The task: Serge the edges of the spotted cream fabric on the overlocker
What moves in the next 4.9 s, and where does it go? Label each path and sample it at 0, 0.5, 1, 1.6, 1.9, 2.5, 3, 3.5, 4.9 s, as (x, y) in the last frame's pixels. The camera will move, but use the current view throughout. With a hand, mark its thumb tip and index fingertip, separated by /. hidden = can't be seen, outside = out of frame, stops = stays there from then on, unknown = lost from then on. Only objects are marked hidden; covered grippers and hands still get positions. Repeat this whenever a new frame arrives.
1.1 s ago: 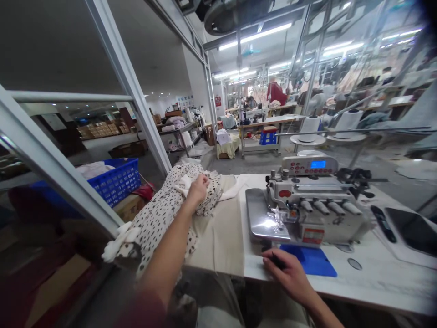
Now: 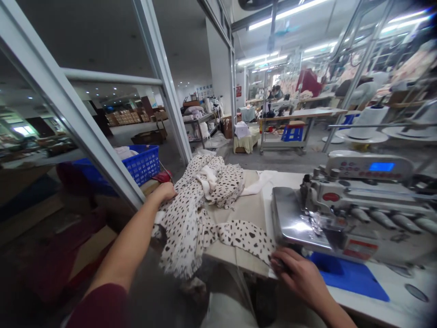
black thread snips: (283, 266) (282, 263) (282, 264) (283, 264) (283, 262) (296, 254) (296, 254) (278, 237) (304, 251)
spotted cream fabric strip: (242, 236) (242, 236) (242, 236) (242, 236) (242, 233) (248, 237) (254, 237) (254, 224) (268, 248)
pile of spotted cream fabric: (193, 202) (200, 193) (199, 192) (200, 204) (199, 196) (197, 197) (197, 201) (200, 190) (200, 190)
left hand: (179, 192)/(176, 193) (201, 161)/(199, 159) (200, 155)/(198, 154) (234, 195)/(236, 189) (223, 220)/(229, 219) (231, 200)/(226, 198) (215, 182)/(209, 181) (252, 212)/(250, 210) (293, 241)/(283, 239)
right hand: (277, 262)/(271, 259) (279, 263)/(271, 258) (277, 255)/(273, 256) (280, 262)/(273, 257) (279, 261)/(273, 257) (221, 260)/(216, 255) (230, 233)/(227, 224) (264, 234)/(264, 231) (291, 244)/(286, 245)

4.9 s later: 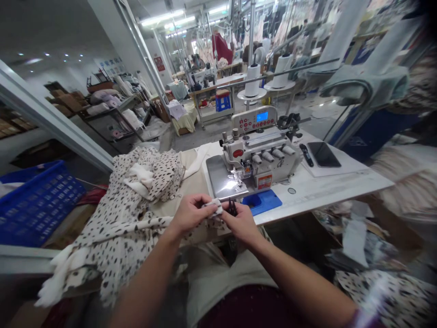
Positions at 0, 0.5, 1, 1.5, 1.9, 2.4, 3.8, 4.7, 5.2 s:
black thread snips: (232, 209) (236, 204) (239, 204) (249, 200) (252, 203) (252, 192) (247, 189) (251, 201) (257, 201)
spotted cream fabric strip: (208, 221) (214, 218) (219, 219) (202, 209) (201, 207) (203, 205) (200, 205) (192, 198) (191, 210)
left hand: (218, 208)/(214, 209) (222, 204)/(218, 203) (226, 199)/(219, 197) (238, 188)/(237, 188) (240, 199)/(245, 191) (242, 201)/(245, 190) (241, 204)/(242, 187) (227, 183)/(229, 180) (231, 195)/(229, 195)
right hand: (216, 212)/(216, 213) (222, 208)/(223, 210) (226, 207)/(226, 208) (242, 194)/(241, 205) (244, 197)/(242, 205) (256, 185)/(259, 197) (250, 185)/(255, 191) (255, 198)/(253, 206) (258, 200)/(263, 206)

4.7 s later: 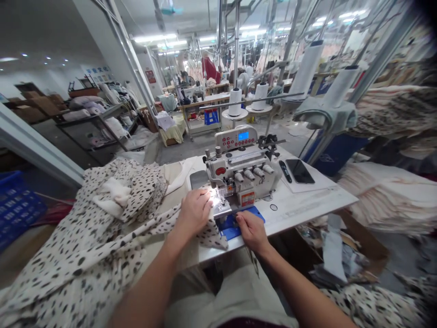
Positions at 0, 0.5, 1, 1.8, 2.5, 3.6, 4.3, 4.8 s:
black thread snips: (236, 219) (242, 220) (248, 221) (195, 232) (212, 250) (219, 243) (284, 197) (279, 211)
spotted cream fabric strip: (171, 220) (168, 236) (183, 246) (138, 247) (166, 261) (139, 290) stops
spotted cream fabric strip: hidden hidden hidden hidden hidden (97, 159) (254, 223) (256, 227)
left hand: (210, 201)/(213, 198) (214, 214)/(213, 214) (235, 217)/(239, 215) (103, 231)/(111, 224) (135, 285)/(145, 278) (86, 144)/(66, 130) (268, 231)/(257, 206) (236, 246)/(236, 244)
right hand: (239, 216)/(237, 225) (241, 219)/(247, 226) (242, 219)/(244, 220) (197, 234)/(191, 230) (209, 256)/(204, 247) (212, 244)/(209, 244) (270, 195)/(268, 192) (273, 214)/(266, 202)

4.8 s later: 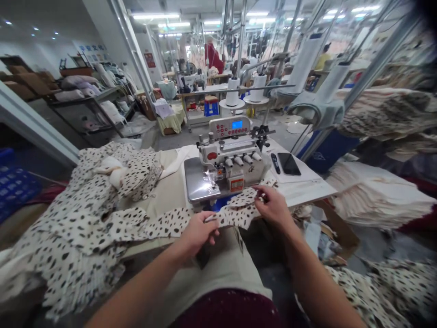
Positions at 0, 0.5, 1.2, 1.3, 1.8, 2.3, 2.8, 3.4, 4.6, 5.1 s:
black thread snips: (262, 196) (232, 208) (225, 211) (221, 215) (205, 217) (197, 214) (205, 217) (203, 213) (210, 210) (204, 210)
spotted cream fabric strip: (164, 224) (158, 226) (140, 226) (136, 228) (130, 229) (125, 229) (123, 226) (129, 221) stops
spotted cream fabric strip: (240, 209) (248, 195) (246, 199) (246, 200) (232, 203) (229, 206) (221, 208) (221, 208) (192, 224) (188, 222)
left hand: (220, 223)/(221, 222) (205, 230)/(206, 226) (170, 216)/(174, 212) (173, 220)/(180, 214) (183, 214)/(183, 216) (183, 219)/(187, 224) (165, 213)/(167, 217) (188, 215)/(190, 208) (191, 213)/(192, 209) (193, 207)/(192, 207)
right hand: (257, 198)/(252, 188) (226, 210)/(222, 210) (221, 215)/(215, 213) (218, 215)/(212, 213) (195, 218)/(197, 221) (188, 214)/(191, 217) (204, 219)/(199, 207) (191, 217)/(193, 208) (200, 211)/(200, 212) (192, 212)/(197, 214)

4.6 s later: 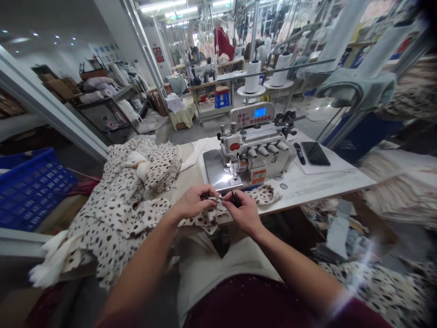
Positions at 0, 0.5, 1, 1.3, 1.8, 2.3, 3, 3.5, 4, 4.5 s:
black thread snips: (235, 200) (229, 199) (232, 201) (236, 197) (246, 190) (253, 188) hidden hidden hidden hidden
spotted cream fabric strip: (217, 213) (213, 211) (213, 214) (222, 207) (230, 202) (243, 198) (240, 199) (241, 201) (243, 200) (245, 197)
left hand: (216, 203)/(216, 199) (218, 197)/(216, 197) (218, 196)/(213, 196) (224, 195)/(218, 191) (233, 179)/(231, 179) (237, 193)/(241, 186) (236, 190)/(237, 189) (235, 192)/(239, 187) (237, 193)/(238, 180) (239, 194)/(236, 181)
right hand: (225, 200)/(225, 202) (218, 201)/(222, 203) (220, 200)/(224, 206) (225, 198)/(226, 202) (237, 184)/(237, 191) (245, 183)/(244, 192) (244, 177)/(251, 185) (243, 179)/(249, 187) (241, 175)/(246, 181) (263, 179)/(263, 187)

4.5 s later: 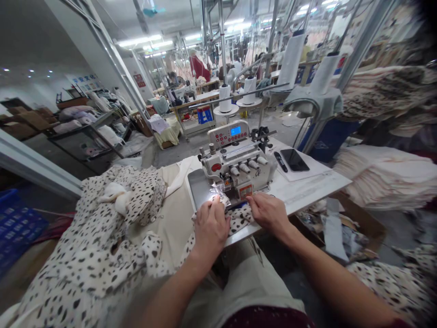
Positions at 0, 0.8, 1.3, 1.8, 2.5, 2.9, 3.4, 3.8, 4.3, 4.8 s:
black thread snips: hidden hidden (229, 226) (254, 206) (268, 218) (259, 227) (251, 237) (231, 225) (230, 221) (238, 213)
spotted cream fabric strip: (236, 220) (226, 224) (210, 226) (240, 213) (214, 234) (217, 230) (216, 249) (215, 230) (218, 251) (227, 238)
left hand: (228, 218)/(224, 204) (207, 196)/(207, 192) (206, 221)/(200, 213) (244, 225)/(251, 224) (191, 203)/(192, 193) (194, 170)/(192, 164) (207, 196)/(206, 201) (209, 207)/(212, 204) (216, 225)/(222, 214) (224, 218)/(226, 205)
right hand: (250, 198)/(252, 205) (272, 196)/(270, 199) (220, 226)/(217, 221) (245, 206)/(242, 203) (260, 222)/(257, 223) unknown

